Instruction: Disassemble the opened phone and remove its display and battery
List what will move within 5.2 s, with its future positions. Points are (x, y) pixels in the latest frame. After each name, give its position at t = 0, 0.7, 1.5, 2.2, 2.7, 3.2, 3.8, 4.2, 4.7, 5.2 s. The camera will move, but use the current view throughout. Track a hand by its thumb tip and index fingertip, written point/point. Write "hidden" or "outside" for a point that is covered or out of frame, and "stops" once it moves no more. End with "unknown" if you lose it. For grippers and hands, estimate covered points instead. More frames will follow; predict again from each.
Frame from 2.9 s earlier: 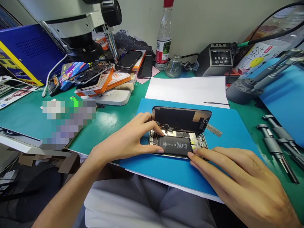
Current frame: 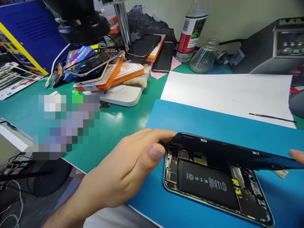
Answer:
left hand: (165, 145)/(186, 136) (173, 139)/(186, 139) (170, 146)/(179, 145) (188, 179)/(189, 125) (168, 177)/(213, 192) (184, 192)/(198, 183) (185, 188)/(207, 187) (191, 204)/(200, 183) (175, 194)/(199, 186) (213, 148)/(195, 145)

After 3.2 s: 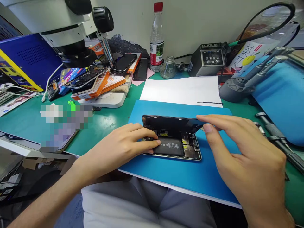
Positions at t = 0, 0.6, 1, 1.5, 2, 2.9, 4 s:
black smartphone: (172, 139) (173, 139) (173, 139) (174, 139) (172, 141) (173, 146) (180, 152)
left hand: (150, 148)/(160, 144) (152, 147)/(165, 145) (154, 153)/(161, 143) (146, 150)/(160, 144) (154, 114)/(158, 122) (151, 157)/(162, 131) (159, 165)/(151, 140)
right hand: (207, 127)/(200, 119) (206, 127)/(198, 119) (206, 128)/(198, 119) (207, 129)/(199, 120) (208, 130)/(200, 123) (200, 141)/(191, 128) (233, 140)/(201, 130)

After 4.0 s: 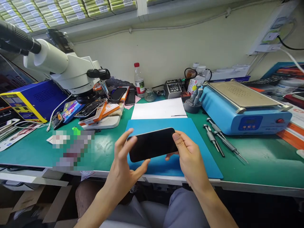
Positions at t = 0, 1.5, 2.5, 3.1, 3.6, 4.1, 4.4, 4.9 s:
black smartphone: (153, 144) (156, 133) (141, 131) (138, 134) (139, 136) (141, 135) (141, 136) (146, 125)
left hand: (144, 157)/(135, 136) (150, 139)/(156, 137) (132, 125)/(137, 120) (134, 135)/(130, 131) (135, 137)/(130, 134) (130, 133)/(125, 133) (129, 135)/(124, 134) (142, 127)/(142, 126)
right hand: (174, 132)/(167, 133) (162, 133)/(157, 128) (150, 134)/(149, 131) (148, 140)/(144, 135) (146, 139)/(146, 139) (147, 137)/(149, 133) (149, 138)/(149, 138) (151, 131)/(151, 121)

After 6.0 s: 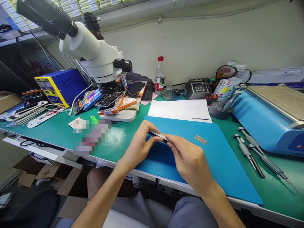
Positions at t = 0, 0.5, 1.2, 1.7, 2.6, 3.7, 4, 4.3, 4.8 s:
black smartphone: (161, 136) (158, 137) (161, 137) (163, 137) (165, 139) (165, 140) (165, 138) (159, 139) (168, 135)
left hand: (161, 135)/(159, 134) (158, 135)/(156, 135) (156, 134)/(153, 134) (154, 133)/(152, 133) (154, 135)/(151, 134) (156, 136)/(153, 135) (155, 135)/(152, 133) (151, 129)/(149, 129) (164, 142)/(156, 116)
right hand: (171, 144)/(163, 136) (168, 143)/(162, 135) (170, 140)/(167, 139) (169, 140)/(168, 133) (178, 144)/(175, 139) (175, 145)/(172, 143) (173, 144)/(172, 138) (175, 140)/(175, 128) (187, 131)/(183, 125)

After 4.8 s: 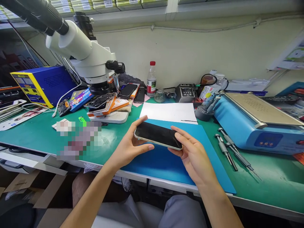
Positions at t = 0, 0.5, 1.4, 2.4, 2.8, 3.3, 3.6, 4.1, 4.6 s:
black smartphone: (158, 136) (155, 134) (147, 137) (161, 151) (161, 151) (161, 151) (162, 153) stops
left hand: (154, 142)/(147, 118) (148, 133)/(145, 121) (152, 126)/(155, 127) (158, 162)/(158, 140) (158, 161)/(154, 140) (158, 162)/(154, 141) (155, 165)/(156, 143) (156, 163)/(156, 144) (146, 163)/(147, 138)
right hand: (175, 132)/(172, 126) (176, 131)/(168, 129) (166, 140)/(162, 149) (188, 143)/(186, 141) (188, 144)/(186, 141) (187, 144)/(187, 141) (188, 145)/(187, 141) (189, 145)/(185, 141) (189, 145)/(186, 144)

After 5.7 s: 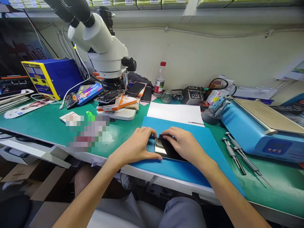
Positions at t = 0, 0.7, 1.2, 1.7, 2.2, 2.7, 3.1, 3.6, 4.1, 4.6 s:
black smartphone: (171, 149) (170, 149) (175, 150) (177, 151) (177, 151) (177, 152) (179, 153) (176, 132) (170, 137) (176, 156)
metal razor blade: (161, 136) (160, 137) (161, 136) (169, 127) (179, 139) (178, 139) (191, 131) (189, 133) stops
left hand: (162, 159)/(157, 138) (163, 159)/(157, 138) (163, 159)/(158, 138) (162, 159)/(158, 139) (162, 158)/(163, 139) (163, 159)/(163, 141) (163, 160)/(166, 141) (167, 111)/(169, 112) (184, 115)/(181, 121) (200, 153)/(190, 151)
right hand: (165, 135)/(161, 136) (164, 135)/(161, 138) (163, 135)/(160, 137) (171, 127)/(167, 129) (182, 138)/(178, 140) (181, 136)/(178, 138) (189, 132)/(191, 128) (187, 134)/(189, 132) (188, 134)/(191, 130) (193, 133)/(190, 134)

